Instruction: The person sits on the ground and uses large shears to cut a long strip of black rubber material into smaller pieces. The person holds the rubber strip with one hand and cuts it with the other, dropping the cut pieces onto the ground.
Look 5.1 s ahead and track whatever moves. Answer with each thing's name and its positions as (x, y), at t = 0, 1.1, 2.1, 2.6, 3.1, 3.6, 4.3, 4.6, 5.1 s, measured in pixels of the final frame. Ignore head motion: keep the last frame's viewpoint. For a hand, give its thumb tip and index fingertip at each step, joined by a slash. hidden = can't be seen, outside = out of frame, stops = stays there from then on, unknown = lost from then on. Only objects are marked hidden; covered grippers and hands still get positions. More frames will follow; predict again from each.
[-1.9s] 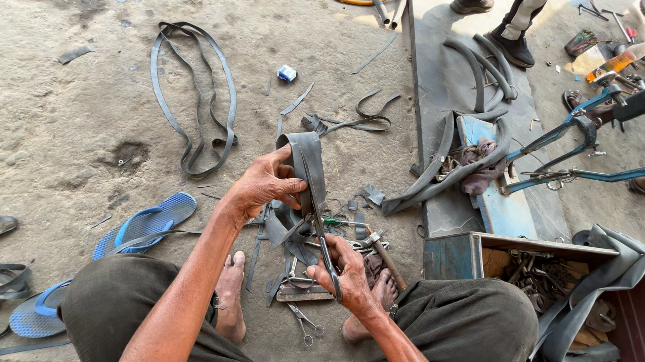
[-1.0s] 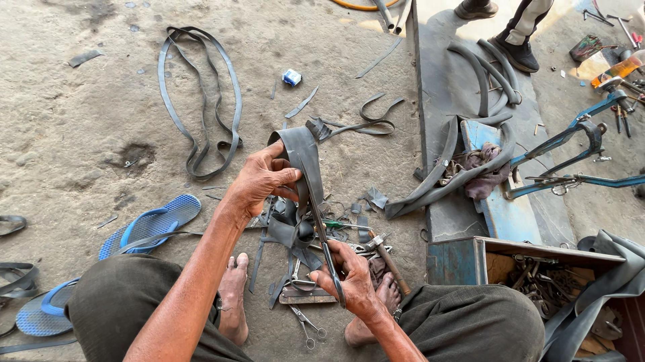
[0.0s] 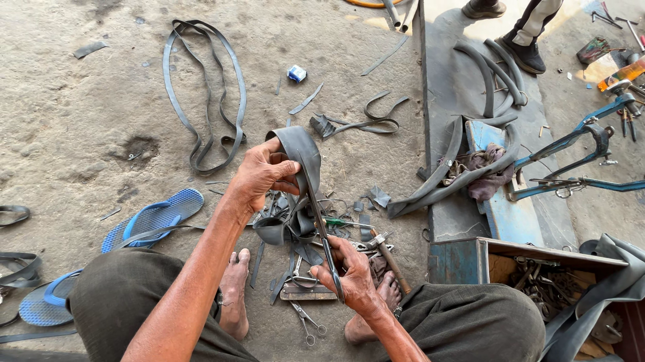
wide dark rubber strip: (304, 159) (309, 166) (322, 168) (321, 169) (313, 164) (329, 171) (320, 172) (312, 161) (315, 171)
large metal shears: (321, 227) (325, 228) (328, 227) (328, 230) (327, 236) (333, 232) (328, 234) stops
left hand: (299, 164)/(300, 146) (305, 180)/(309, 159) (316, 180)/(320, 147) (316, 182)/(322, 151) (308, 169)/(313, 148) (322, 186)/(317, 142) (312, 179)/(319, 164) (305, 177)/(309, 148) (312, 190)/(317, 160)

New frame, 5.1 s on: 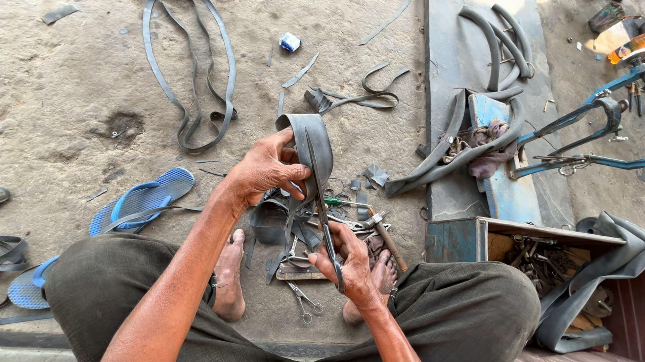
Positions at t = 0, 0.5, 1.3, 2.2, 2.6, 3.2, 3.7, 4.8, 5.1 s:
left hand: (310, 174)/(315, 141) (299, 154)/(303, 132) (306, 173)/(311, 148) (306, 173)/(311, 147) (305, 175)/(309, 146) (301, 167)/(304, 129) (308, 170)/(309, 128) (307, 167)/(304, 130) (303, 168)/(309, 146)

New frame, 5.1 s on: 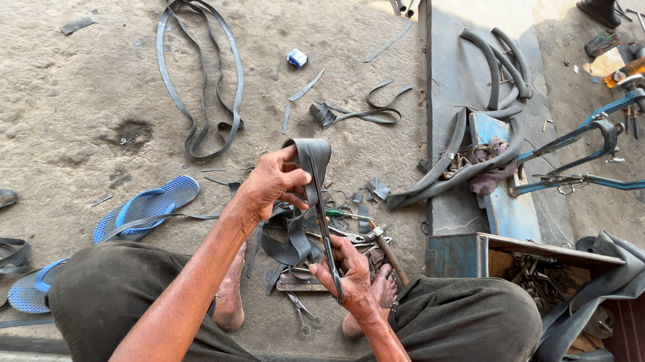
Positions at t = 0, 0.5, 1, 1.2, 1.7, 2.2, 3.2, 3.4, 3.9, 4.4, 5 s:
wide dark rubber strip: (315, 166) (319, 162) (316, 162) (313, 163) (324, 162) (320, 159) (323, 163) (320, 162) (309, 151) (328, 168) (316, 161)
left hand: (308, 178)/(315, 157) (311, 177)/(314, 142) (314, 179)/(314, 142) (311, 165)/(315, 151) (321, 184)/(319, 138) (319, 184)/(318, 140) (318, 181)/(316, 138) (317, 181)/(318, 139) (305, 160)/(309, 135) (324, 188)/(324, 147) (314, 163)/(315, 150)

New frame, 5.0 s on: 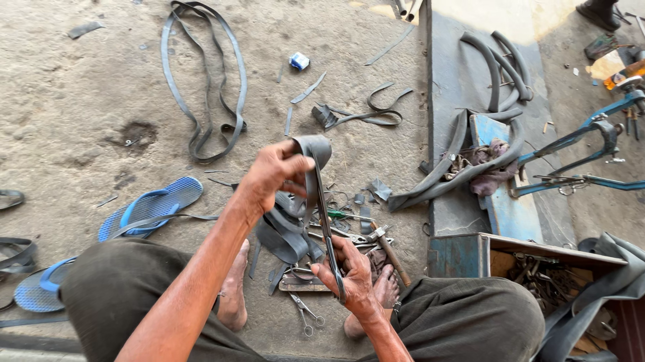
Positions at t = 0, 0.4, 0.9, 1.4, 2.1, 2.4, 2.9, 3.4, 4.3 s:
wide dark rubber strip: (314, 161) (322, 159) (325, 160) (310, 151) (323, 161) (315, 164) (309, 148) (320, 155) (318, 154)
left hand: (313, 162)/(314, 150) (316, 180)/(320, 139) (322, 183)/(322, 138) (302, 155)/(308, 137) (318, 179)/(320, 140) (314, 177)/(320, 152) (304, 162)/(308, 132) (315, 177)/(318, 140) (313, 168)/(313, 131)

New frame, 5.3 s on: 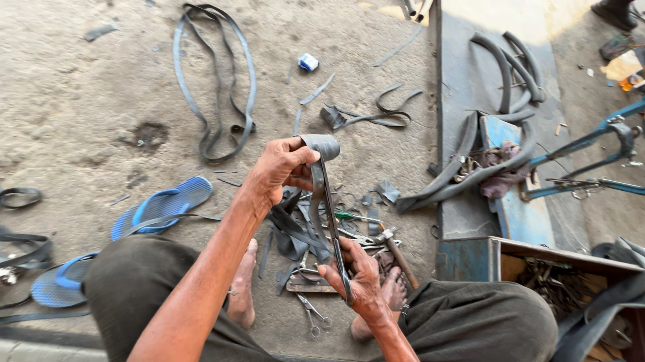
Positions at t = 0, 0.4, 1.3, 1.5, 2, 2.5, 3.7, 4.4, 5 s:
wide dark rubber strip: (319, 159) (319, 152) (323, 165) (314, 156) (336, 163) (330, 161) (336, 163) (319, 159) (321, 143)
left hand: (317, 154)/(321, 151) (317, 169)/(322, 145) (319, 177)/(326, 156) (308, 154)/(312, 144) (332, 178)/(331, 141) (328, 179)/(327, 140) (331, 176)/(334, 144) (305, 138)/(310, 152) (313, 157)/(318, 124)

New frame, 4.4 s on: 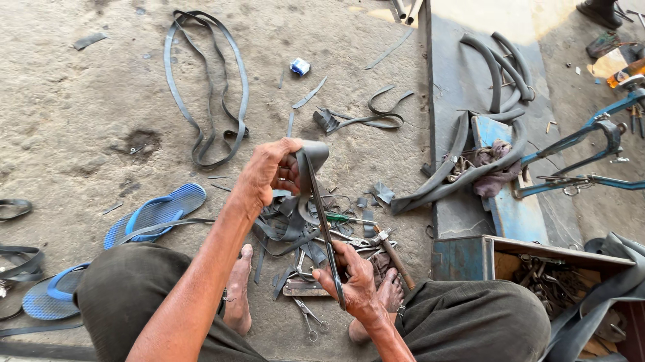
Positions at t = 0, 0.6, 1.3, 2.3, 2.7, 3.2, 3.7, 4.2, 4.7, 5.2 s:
wide dark rubber strip: (310, 163) (312, 147) (327, 162) (326, 166) (332, 169) (327, 174) (326, 165) (325, 167) stops
large metal shears: (324, 230) (324, 231) (334, 223) stops
left hand: (296, 143)/(302, 156) (304, 161)/(308, 129) (319, 179)/(317, 140) (318, 181)/(312, 138) (323, 185)/(313, 145) (320, 175)/(325, 163) (319, 180)/(311, 143) (318, 181)/(312, 144) (323, 185)/(313, 148) (320, 186)/(320, 154)
right hand: (314, 273)/(325, 243) (313, 277)/(323, 242) (321, 266)/(328, 238) (316, 269)/(326, 239) (321, 264)/(330, 237) (322, 268)/(330, 239) (318, 264)/(329, 233) stops

